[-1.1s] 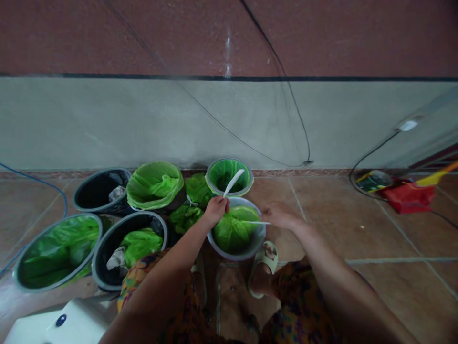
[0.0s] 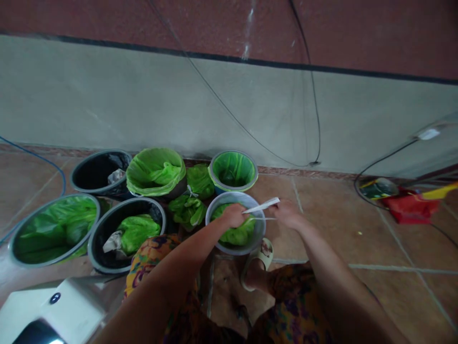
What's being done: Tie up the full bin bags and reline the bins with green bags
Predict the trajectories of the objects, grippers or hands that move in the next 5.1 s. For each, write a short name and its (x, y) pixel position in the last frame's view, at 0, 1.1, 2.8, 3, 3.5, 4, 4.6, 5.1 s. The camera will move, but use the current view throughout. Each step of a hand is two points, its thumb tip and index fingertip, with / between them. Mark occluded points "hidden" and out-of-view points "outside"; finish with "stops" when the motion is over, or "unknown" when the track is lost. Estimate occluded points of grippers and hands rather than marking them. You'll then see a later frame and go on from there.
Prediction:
left hand: (248, 217)/(244, 223) (247, 219)/(252, 220) (248, 207)/(247, 206) (245, 206)/(245, 209) (241, 205)/(245, 205) (239, 205)/(236, 212) (244, 193)/(242, 203) (252, 212)/(249, 214)

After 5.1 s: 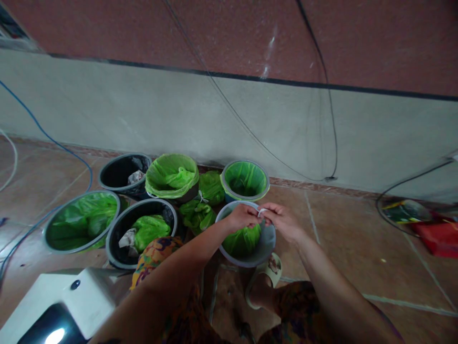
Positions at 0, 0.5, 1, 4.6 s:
left hand: (263, 223)/(259, 224) (260, 218)/(260, 223) (257, 216)/(254, 215) (255, 210)/(254, 209)
right hand: (260, 211)/(258, 212) (259, 221)/(251, 215) (255, 216)/(262, 226) (250, 231)/(245, 224)

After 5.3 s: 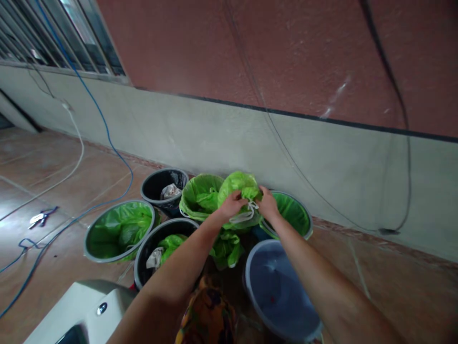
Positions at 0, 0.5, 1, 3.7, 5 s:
full green bin bag with white drawstring: (240, 195) (246, 194) hidden (287, 229) (287, 229)
empty green bin liner: hidden hidden hidden (417, 322) (318, 267)
left hand: (248, 201)/(250, 199) (245, 213)/(233, 191) unknown
right hand: (256, 198)/(257, 188) (271, 231)/(275, 224) (271, 233)/(274, 236) unknown

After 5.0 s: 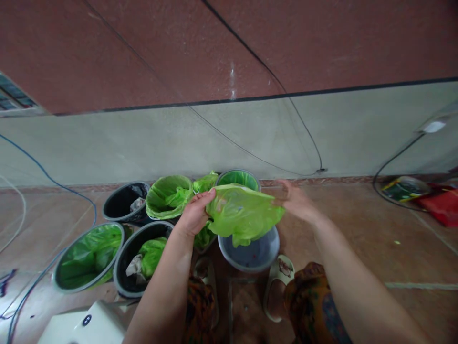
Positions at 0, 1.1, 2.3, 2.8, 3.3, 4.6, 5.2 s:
empty green bin liner: (243, 212) (247, 222) (243, 210) (245, 238) (254, 249) (260, 243) (263, 250)
left hand: (217, 190)/(222, 197) (237, 208)/(224, 189) (231, 193)/(224, 206) (241, 237)/(245, 241) (263, 295)/(262, 290) (220, 212)/(221, 212) (227, 215)/(231, 213)
right hand: (272, 200)/(275, 182) (251, 204)/(248, 202) (247, 256)/(242, 245) (254, 239)/(259, 250) (261, 234)/(256, 230) (287, 223)/(282, 222) (258, 214)/(257, 216)

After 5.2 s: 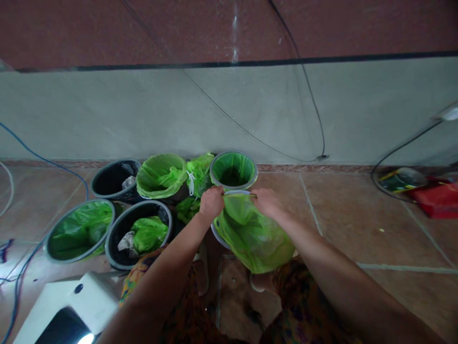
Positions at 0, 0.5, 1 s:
left hand: (219, 197)/(223, 196) (204, 196)/(205, 194) (216, 202)/(217, 199)
right hand: (251, 198)/(250, 199) (267, 199)/(267, 202) (252, 211)/(253, 212)

